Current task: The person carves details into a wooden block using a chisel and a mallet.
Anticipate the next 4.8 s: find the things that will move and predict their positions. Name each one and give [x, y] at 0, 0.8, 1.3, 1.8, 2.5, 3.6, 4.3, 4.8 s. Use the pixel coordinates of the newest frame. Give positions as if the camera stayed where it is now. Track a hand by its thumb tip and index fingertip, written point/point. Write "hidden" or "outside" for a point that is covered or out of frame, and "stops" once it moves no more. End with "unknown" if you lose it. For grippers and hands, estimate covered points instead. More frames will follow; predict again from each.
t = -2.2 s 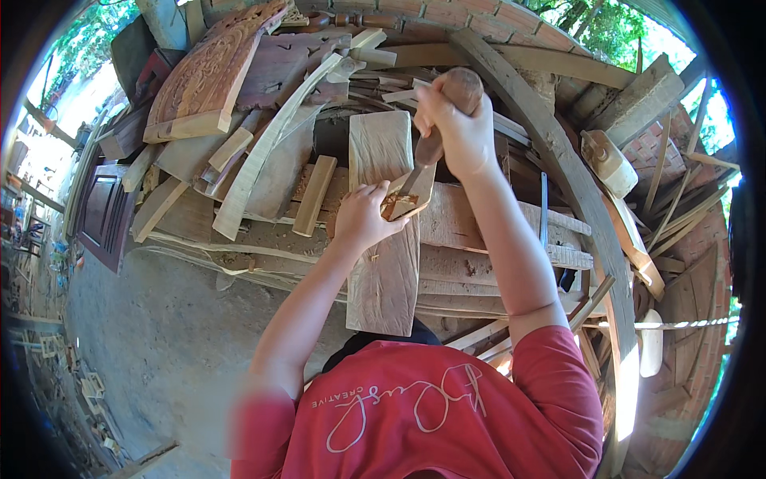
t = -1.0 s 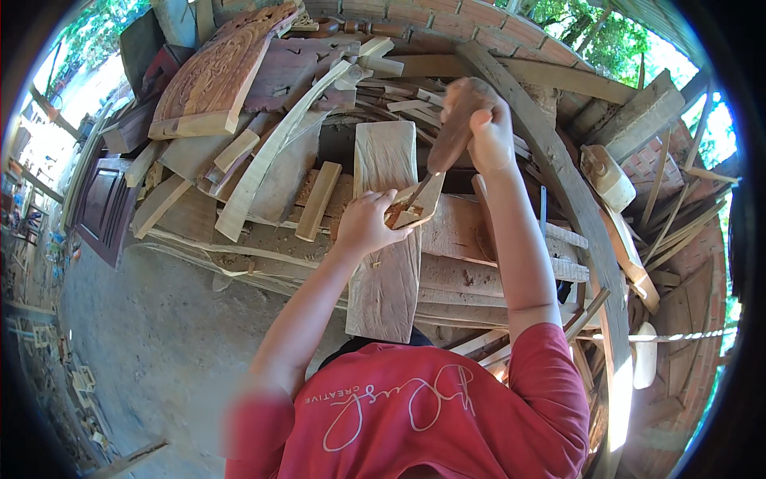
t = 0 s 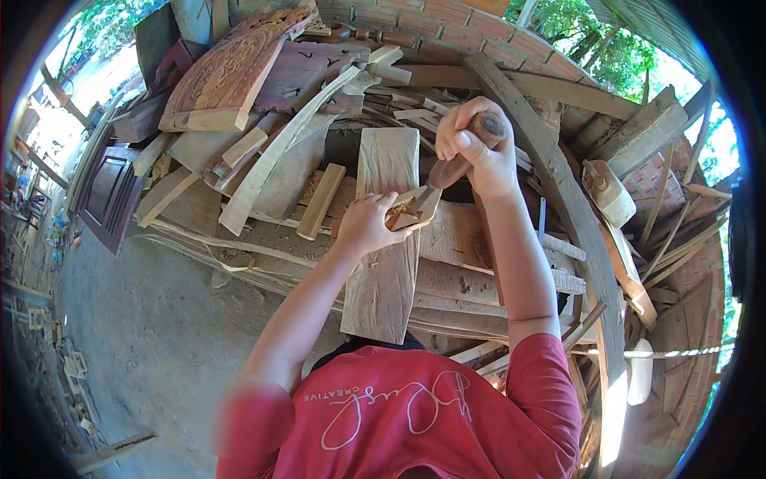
wooden-handled chisel: [450, 169] [441, 166] [417, 241] [467, 209] [454, 181] [446, 140] stops
long wooden bar mallet: [486, 237] [486, 237] [486, 237] [486, 237] [486, 237] [486, 237] [486, 237] [518, 248]
left hand: [405, 234]/[390, 194] [405, 235]/[391, 194] [397, 232]/[390, 198] [404, 233]/[389, 192] [404, 236]/[391, 194] [471, 157]/[456, 121] [472, 146]/[455, 148] [475, 146]/[454, 148]
right hand: [453, 139]/[456, 127] [412, 185]/[420, 159] [387, 250]/[397, 246] [476, 215]/[492, 211] [423, 186]/[434, 174] [460, 157]/[464, 99] [490, 279]/[515, 260] [491, 289]/[508, 283]

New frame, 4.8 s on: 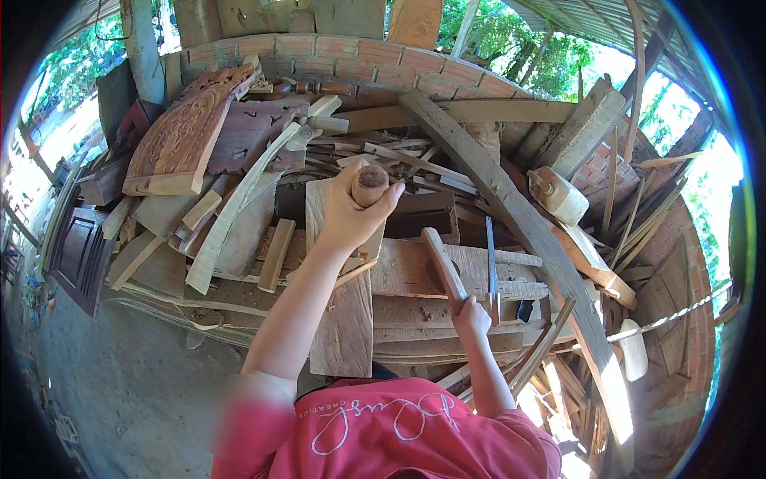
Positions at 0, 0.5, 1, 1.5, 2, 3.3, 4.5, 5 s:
wooden-handled chisel: [369, 187] [379, 188] [378, 191] [377, 199] [370, 205] [349, 211] [344, 224] [315, 276]
long wooden bar mallet: [446, 271] [480, 227] [511, 109] [391, 144] [400, 144] [391, 198] [444, 265] [444, 265]
left hand: [398, 187]/[380, 192] [400, 189]/[386, 186] [397, 194]/[384, 187] [394, 201]/[383, 195] [387, 203]/[378, 201] [384, 205]/[377, 190] [373, 218]/[356, 223] [338, 267]/[325, 268]
right hand: [452, 313]/[468, 304] [482, 284]/[494, 257] [504, 254]/[502, 185] [476, 225]/[453, 169] [481, 230]/[472, 170] [479, 266]/[474, 204] [368, 208]/[381, 196] [364, 207]/[366, 213]

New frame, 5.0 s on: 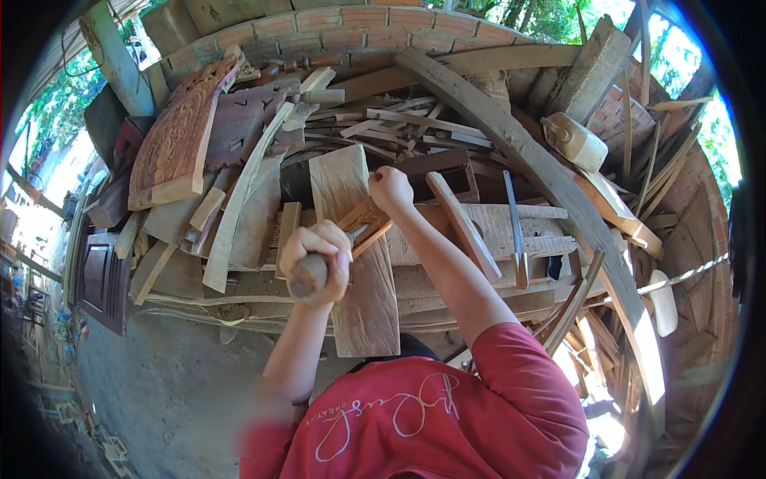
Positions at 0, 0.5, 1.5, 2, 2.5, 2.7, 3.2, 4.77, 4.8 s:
wooden-handled chisel: [321, 261] [351, 291] [334, 277] [302, 212] [326, 185] [368, 174] [338, 185] [323, 181] [324, 181]
carved wooden block with angled end: [357, 229] [347, 236] [341, 224] [342, 227] [351, 225] [350, 233] [343, 232] stops
left hand: [344, 248]/[330, 251] [373, 299]/[360, 297] [339, 269]/[324, 274] [288, 184]/[280, 188] [344, 158]/[336, 169] [392, 174]/[378, 177] [360, 185]/[346, 184] [292, 142]/[315, 156] [295, 143]/[316, 157]
right hand: [373, 175]/[377, 181] [374, 173]/[376, 179] [391, 180]/[395, 185] [390, 181]/[392, 187] [390, 182]/[392, 190] [390, 182]/[391, 188] [383, 181]/[386, 190] stops

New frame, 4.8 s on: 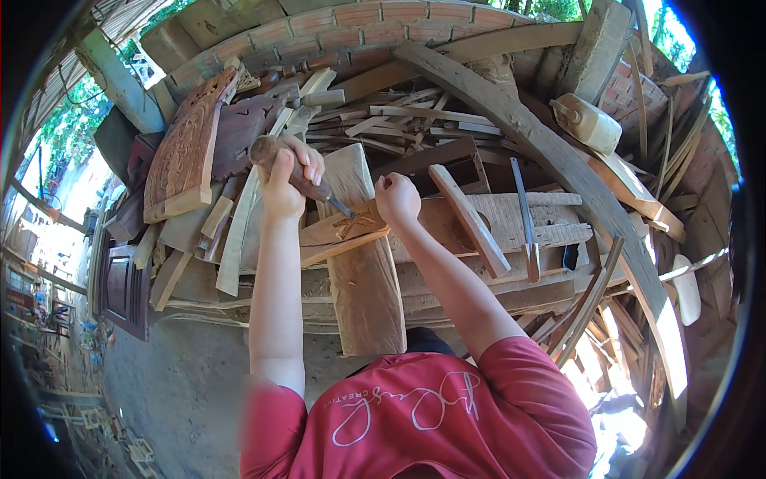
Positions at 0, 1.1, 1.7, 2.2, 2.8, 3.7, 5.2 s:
wooden-handled chisel: [306, 186] [319, 151] [324, 154] [321, 146] [339, 134] [350, 140] [330, 145]
long wooden bar mallet: [469, 220] [469, 220] [469, 220] [469, 220] [455, 204] [301, 130] [417, 52]
left hand: [272, 153]/[300, 163] [342, 135]/[338, 151] [350, 139]/[342, 152] [341, 129]/[336, 152] [360, 126]/[344, 125] [368, 135]/[354, 132] [351, 141]/[343, 139]
right hand: [383, 180]/[386, 185] [384, 179]/[389, 187] [418, 170]/[427, 160] [473, 255]/[490, 222] [494, 223]/[509, 208] [449, 147]/[438, 95] [523, 169]/[513, 124]

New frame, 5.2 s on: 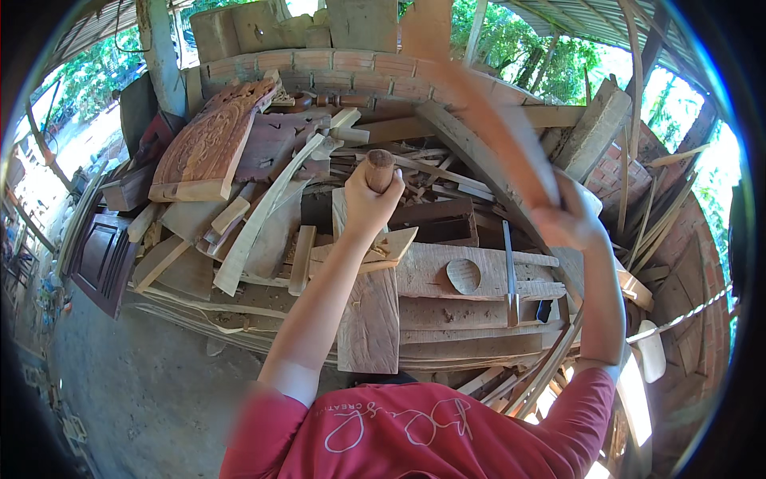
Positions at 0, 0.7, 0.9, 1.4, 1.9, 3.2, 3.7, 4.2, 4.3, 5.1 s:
wooden-handled chisel: [378, 175] [383, 173] [380, 182] [397, 176] [390, 179] [373, 185] [342, 199] [320, 236] [317, 238] [307, 229]
carved wooden block with angled end: [371, 251] [371, 251] [371, 251] [371, 251] [371, 251] [371, 251] [367, 253] [355, 255] stops
long wooden bar mallet: [503, 129] [515, 112] [443, 181] [551, 108] [436, 164] [463, 255] [470, 265] stops
left hand: [397, 176]/[389, 173] [401, 174]/[394, 171] [401, 174]/[393, 171] [413, 177]/[405, 172] [408, 177]/[400, 173] [395, 183]/[386, 186] [368, 190]/[361, 194] [311, 212]/[301, 218] [304, 214]/[296, 221] [279, 214]/[258, 212]
right hand: [533, 219]/[527, 188] [537, 226]/[526, 190] [524, 227]/[522, 187] [547, 210]/[527, 170] [518, 213]/[513, 183] [470, 291]/[484, 284] [398, 215]/[404, 214] [392, 218]/[396, 230] stops

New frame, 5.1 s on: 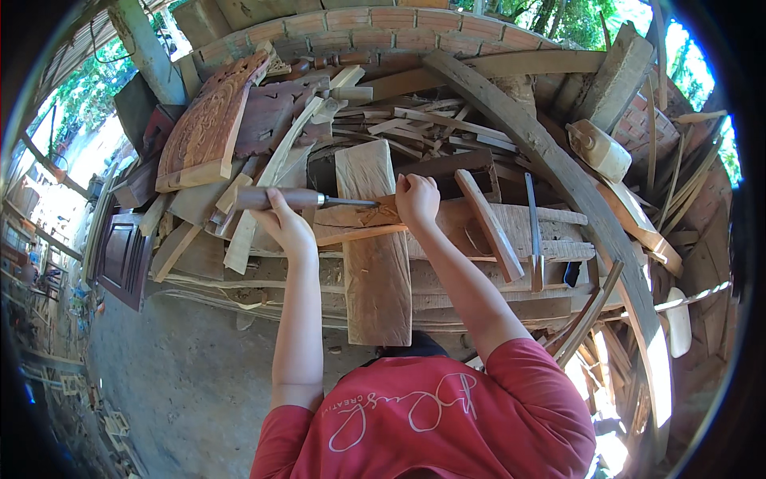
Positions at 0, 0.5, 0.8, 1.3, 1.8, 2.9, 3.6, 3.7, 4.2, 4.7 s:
wooden-handled chisel: [304, 199] [334, 163] [337, 158] [337, 150] [345, 147] [344, 146] [348, 161] [352, 161] [336, 166] [347, 149]
left hand: [271, 188]/[253, 189] [333, 150]/[312, 139] [344, 140]/[317, 136] [351, 114]/[331, 120] [358, 109]/[336, 115] [360, 107]/[341, 114] [367, 133]/[346, 137] [373, 134]/[351, 138] [345, 134]/[333, 144] [366, 120]/[342, 120]

